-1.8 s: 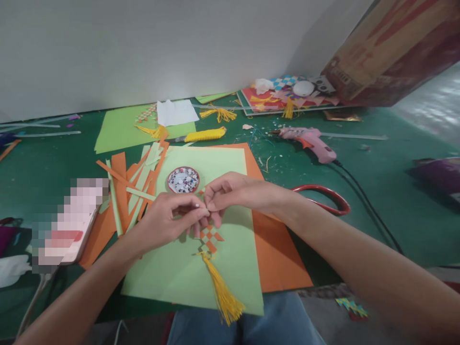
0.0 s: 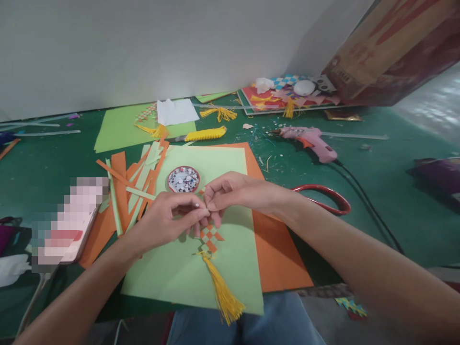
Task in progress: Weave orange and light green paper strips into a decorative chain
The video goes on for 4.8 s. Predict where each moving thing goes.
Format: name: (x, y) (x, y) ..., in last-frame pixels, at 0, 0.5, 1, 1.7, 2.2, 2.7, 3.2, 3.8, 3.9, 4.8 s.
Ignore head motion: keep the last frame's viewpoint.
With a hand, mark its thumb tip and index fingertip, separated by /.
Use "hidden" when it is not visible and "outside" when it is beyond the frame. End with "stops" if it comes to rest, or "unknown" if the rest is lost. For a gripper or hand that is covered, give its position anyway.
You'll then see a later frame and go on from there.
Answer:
left hand: (207, 212)/(206, 224) (208, 212)/(206, 223) (208, 211)/(205, 223) (209, 211)/(206, 223) (209, 211)/(206, 223) (209, 211)/(207, 223) (206, 210)/(205, 221) (205, 210)/(204, 219) (206, 210)/(203, 219) (198, 207)/(200, 208)

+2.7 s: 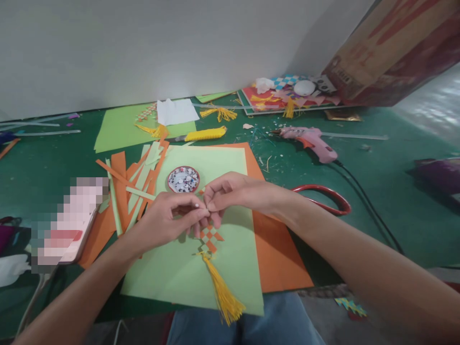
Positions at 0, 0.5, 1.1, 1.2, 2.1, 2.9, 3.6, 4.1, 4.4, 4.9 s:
left hand: (209, 211)/(207, 223) (206, 210)/(205, 221) (205, 210)/(204, 220) (206, 210)/(203, 220) (198, 207)/(200, 208) (200, 206)/(199, 210) (190, 213)/(195, 215) (191, 214)/(196, 214) (190, 213)/(196, 214) (195, 219)/(197, 222)
right hand: (205, 210)/(210, 213) (205, 208)/(209, 212) (205, 208)/(209, 212) (204, 208)/(210, 212) (203, 206)/(209, 210) (205, 202)/(209, 207) (214, 209)/(216, 214) (210, 210)/(213, 214) (211, 209)/(212, 214) (215, 210)/(212, 214)

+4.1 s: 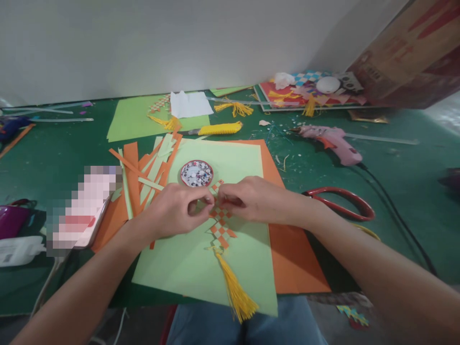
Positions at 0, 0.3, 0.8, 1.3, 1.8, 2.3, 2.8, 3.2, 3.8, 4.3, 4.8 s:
small googly eye: hidden hidden hidden hidden hidden hidden hidden hidden hidden (195, 163) (212, 182)
left hand: (205, 207)/(209, 207) (204, 206)/(209, 207) (210, 212)/(211, 216) (208, 211)/(211, 214) (197, 171)/(197, 177) (190, 163)/(188, 175) (186, 166)/(196, 166) (192, 170)/(194, 175) (196, 171)/(198, 175) (195, 163)/(196, 168) (207, 187)/(212, 191)
right hand: (224, 204)/(226, 209) (225, 203)/(225, 208) (228, 204)/(225, 209) (235, 204)/(227, 217) (232, 168)/(225, 175) (229, 172)/(220, 178) (227, 178)/(216, 182) (225, 180)/(216, 185) (226, 182)/(213, 185) (224, 176)/(216, 180) (217, 186)/(214, 188)

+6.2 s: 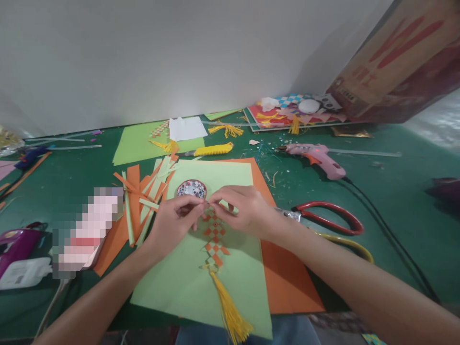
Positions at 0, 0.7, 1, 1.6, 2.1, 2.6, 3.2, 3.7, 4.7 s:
left hand: (205, 205)/(208, 213) (204, 209)/(206, 220) (206, 209)/(207, 220) (208, 209)/(207, 221) (207, 210)/(208, 223) (205, 210)/(208, 218) (209, 210)/(210, 221) stops

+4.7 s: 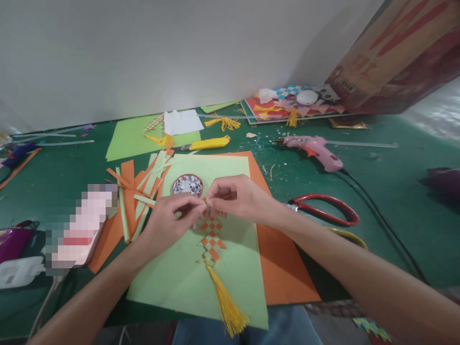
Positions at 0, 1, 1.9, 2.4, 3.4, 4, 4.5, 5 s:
small googly eye: (206, 201) (205, 202) (205, 205) (209, 228) (209, 231) (211, 229) (211, 229) hidden
left hand: (203, 207)/(204, 217) (198, 208)/(201, 218) (197, 210)/(199, 217) (188, 201)/(190, 207) (198, 217)/(200, 226) (194, 208)/(193, 217) (174, 184)/(174, 191) (170, 183)/(173, 192)
right hand: (208, 204)/(212, 207) (207, 205)/(211, 208) (206, 205)/(209, 208) (224, 228)/(226, 234) (221, 232)/(219, 240) (221, 224)/(224, 229) (229, 180)/(214, 172) (209, 212)/(212, 201)

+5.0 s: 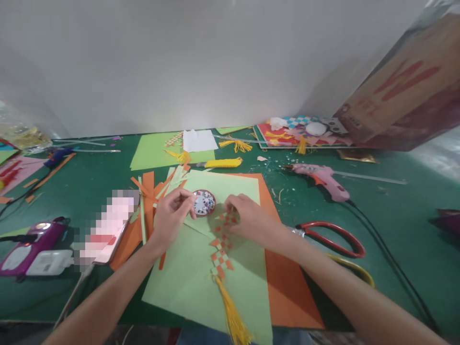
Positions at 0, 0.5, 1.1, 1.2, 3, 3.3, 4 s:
woven orange and green paper ornament with yellow tassel: (222, 251) (243, 217) hidden hidden (167, 145) stops
round dish of googly eyes: (203, 203) (203, 203) (203, 203) (203, 203) (203, 203) (203, 203) (237, 178)
left hand: (193, 197)/(194, 204) (197, 209)/(195, 215) (205, 242)/(206, 242) (205, 242)/(206, 242) (254, 285)/(247, 290) (174, 202)/(185, 207) (179, 222)/(178, 220)
right hand: (223, 226)/(226, 216) (248, 185)/(258, 179) unknown

